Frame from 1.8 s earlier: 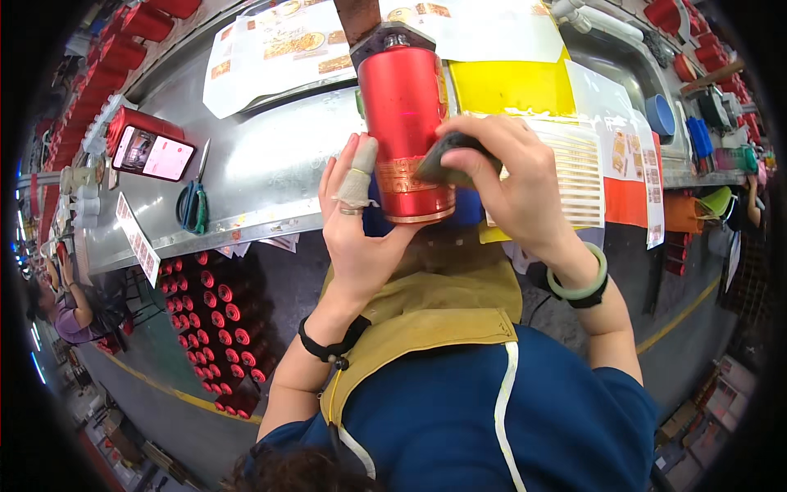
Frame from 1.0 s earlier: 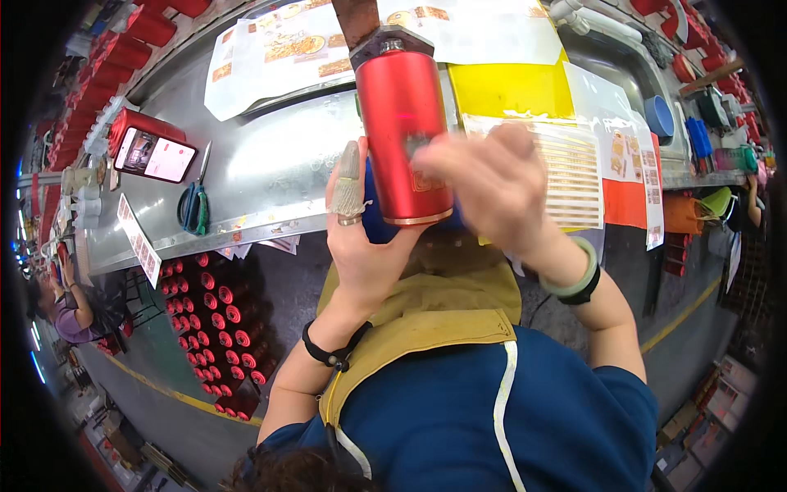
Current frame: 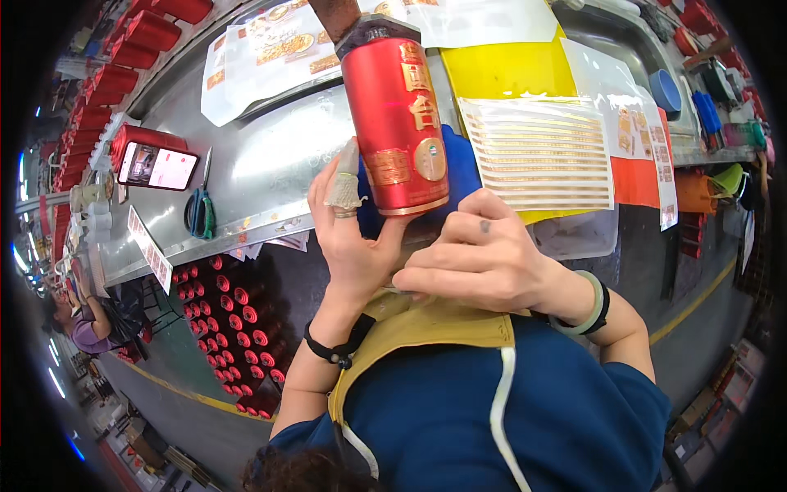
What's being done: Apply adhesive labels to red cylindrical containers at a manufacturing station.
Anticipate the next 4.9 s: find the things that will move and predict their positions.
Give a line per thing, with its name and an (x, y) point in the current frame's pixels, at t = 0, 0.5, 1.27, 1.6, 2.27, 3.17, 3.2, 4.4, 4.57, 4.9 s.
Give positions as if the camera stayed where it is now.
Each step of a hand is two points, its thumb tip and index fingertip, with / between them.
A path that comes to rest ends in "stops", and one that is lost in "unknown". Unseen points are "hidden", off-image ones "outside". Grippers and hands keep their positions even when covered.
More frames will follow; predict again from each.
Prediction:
dark flat scraper: (400, 292) (526, 152) (527, 152) (540, 145) (433, 148) (411, 129) (404, 166) (409, 215) (431, 127) (426, 126)
left hand: (405, 202)/(352, 146) (401, 207)/(408, 193) (424, 197)/(445, 187) (425, 195)/(399, 149) (419, 190)/(370, 127) (410, 201)/(359, 134) (413, 202)/(361, 134) (411, 204)/(374, 154) (414, 198)/(360, 143) (414, 198)/(365, 140)
right hand: (443, 260)/(419, 254) (516, 150)/(527, 125) (537, 144)/(540, 116) (548, 133)/(549, 111) (449, 179)/(435, 166) (448, 151)/(430, 142) (442, 173)/(424, 165) (455, 200)/(432, 195) (454, 131)/(432, 113) (444, 156)/(421, 140)

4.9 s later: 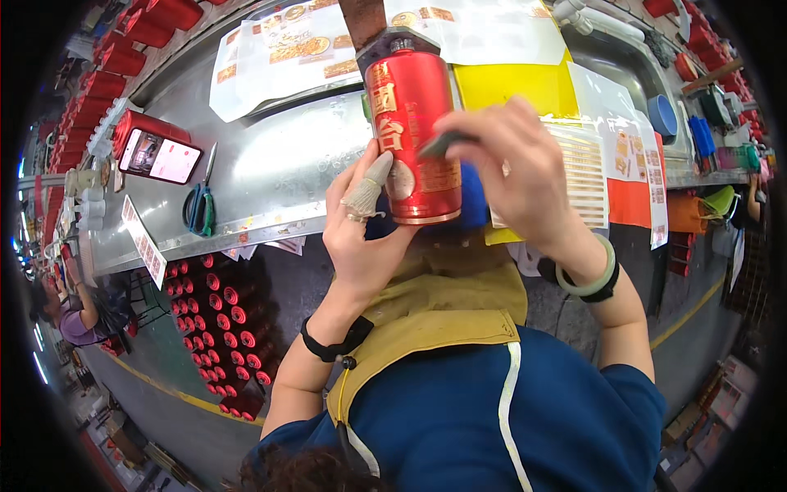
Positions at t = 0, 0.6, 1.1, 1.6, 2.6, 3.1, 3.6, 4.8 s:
dark flat scraper: (445, 143) (434, 166) (414, 223) (436, 130) (443, 247) (518, 194) (519, 192) (543, 189)
left hand: (422, 210)/(382, 149) (429, 213)/(379, 141) (442, 212)/(379, 140) (442, 208)/(386, 132) (408, 218)/(397, 179) (403, 217)/(408, 210) (412, 219)/(395, 196) (426, 206)/(435, 185)
right hand: (460, 173)/(441, 155) (453, 184)/(437, 173) (450, 204)/(439, 199) (455, 152)/(440, 127) (467, 253)/(460, 234) (522, 186)/(535, 156) (527, 181)/(536, 155) (553, 174)/(555, 150)

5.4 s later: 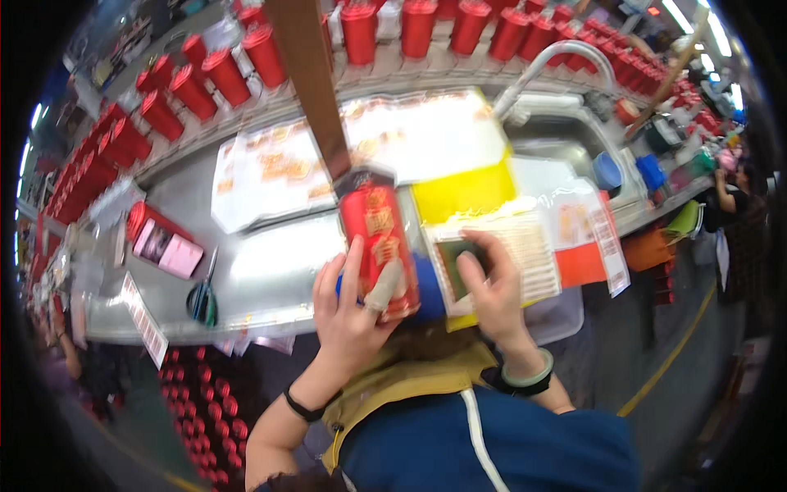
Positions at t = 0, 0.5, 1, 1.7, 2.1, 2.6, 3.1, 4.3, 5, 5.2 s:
dark flat scraper: (461, 263) (453, 258) (458, 255) (443, 220) (411, 232) (372, 247) (395, 297) (454, 264) (428, 296) (438, 293)
left hand: (403, 305)/(392, 266) (406, 315)/(388, 264) (424, 316)/(393, 244) (419, 328)/(399, 279) (408, 313)/(351, 258) (391, 311)/(344, 262) (395, 308)/(342, 256) (394, 311)/(348, 258) (380, 313)/(378, 300) (376, 314)/(363, 300)
right hand: (462, 258)/(464, 237) (454, 254)/(457, 232) (460, 251)/(462, 228) (448, 226)/(442, 188) (389, 306)/(367, 306) (392, 246)/(373, 243) (421, 312)/(401, 307) (455, 262)/(462, 239) (427, 288)/(431, 267) (434, 287)/(436, 269)

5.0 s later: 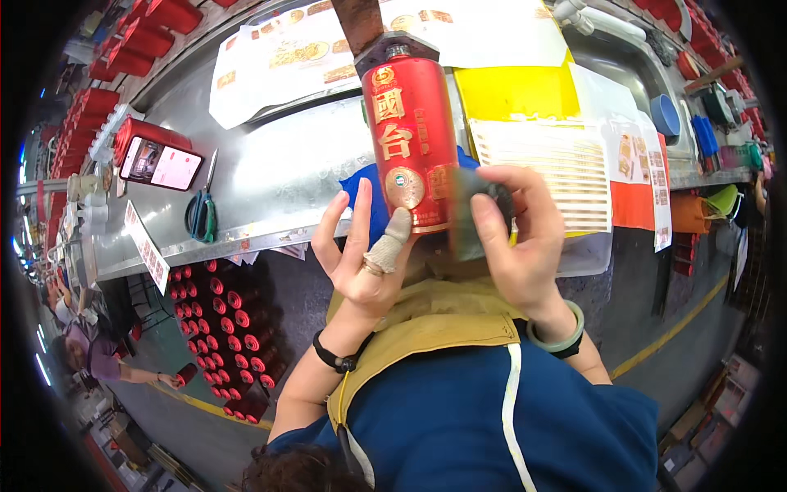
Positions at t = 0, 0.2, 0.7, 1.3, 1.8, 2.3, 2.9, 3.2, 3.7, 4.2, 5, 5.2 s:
dark flat scraper: (476, 210) (486, 207) (469, 128) (432, 182) (632, 176) hidden hidden hidden (592, 107) (473, 101) (478, 106) (478, 107)
gold square-seal label: hidden hidden hidden hidden hidden hidden hidden hidden (539, 101) (423, 108) (421, 117) (420, 115)
left hand: (408, 224)/(409, 208) (403, 223)/(390, 206) (419, 222)/(382, 168) (428, 224)/(365, 157) (429, 221)/(366, 143) (423, 220)/(363, 144) (420, 222)/(363, 148) (440, 226)/(371, 142) (442, 227)/(365, 136) (431, 142)/(381, 100) (433, 144)/(394, 102) (422, 136)/(390, 101)
right hand: (475, 200)/(483, 173) (481, 198)/(485, 176) (491, 136)/(471, 111) (477, 189)/(450, 176) (618, 170)/(621, 162) (655, 149)/(653, 129) (592, 66)/(596, 63) (589, 61)/(590, 54) (560, 97)/(558, 87) (435, 107)/(429, 83) (416, 94)/(442, 87) (414, 88)/(439, 88)

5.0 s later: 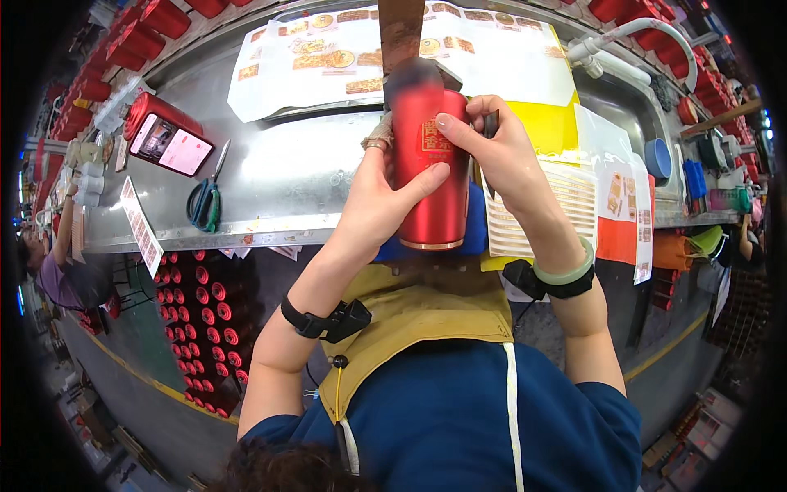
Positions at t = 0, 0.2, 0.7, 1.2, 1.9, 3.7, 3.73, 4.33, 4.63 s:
dark flat scraper: (489, 138) (489, 138) (489, 136) (487, 141) (494, 156) (490, 143) (490, 142) (486, 164) (463, 218)
left hand: (446, 168)/(412, 122) (438, 160)/(408, 120) (442, 166)/(408, 122) (435, 156)/(414, 115) (450, 160)/(417, 124) (437, 164)/(404, 117) (437, 164)/(404, 117) (430, 157)/(405, 114) (427, 159)/(402, 117)
right hand: (436, 119)/(458, 114) (436, 113)/(455, 115) (435, 112)/(454, 114) (442, 113)/(455, 113) (460, 109)/(469, 117) (437, 132)/(458, 134) (437, 132)/(458, 134) (473, 129)/(468, 131) (464, 199)/(460, 174)

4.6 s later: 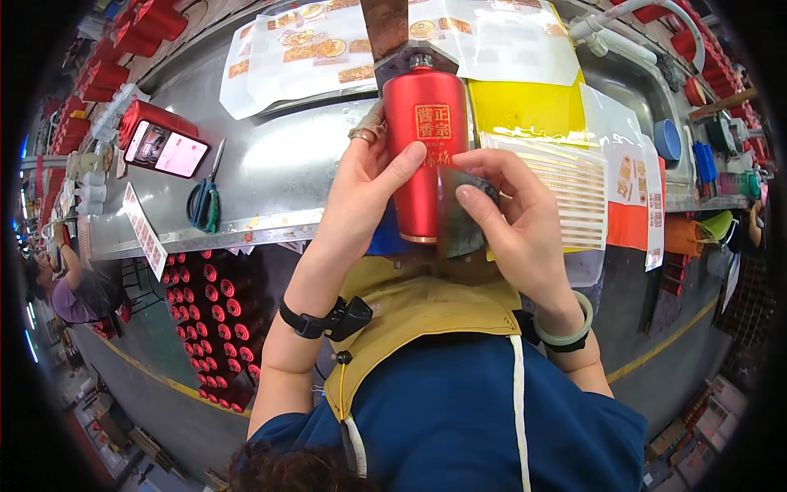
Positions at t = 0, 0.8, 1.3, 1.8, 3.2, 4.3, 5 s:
dark flat scraper: (465, 209) (462, 212) (462, 212) (482, 129) (462, 211) (466, 208) (495, 156)
left hand: (425, 148)/(398, 104) (414, 136)/(398, 104) (403, 130)/(391, 101) (441, 158)/(397, 100) (426, 150)/(394, 103) (383, 127)/(368, 99) (427, 135)/(403, 98)
right hand: (465, 188)/(461, 162) (455, 195)/(452, 173) (456, 193)/(451, 170) (440, 109)/(450, 110) (456, 188)/(456, 167) (469, 178)/(467, 159) (465, 109)/(470, 124)

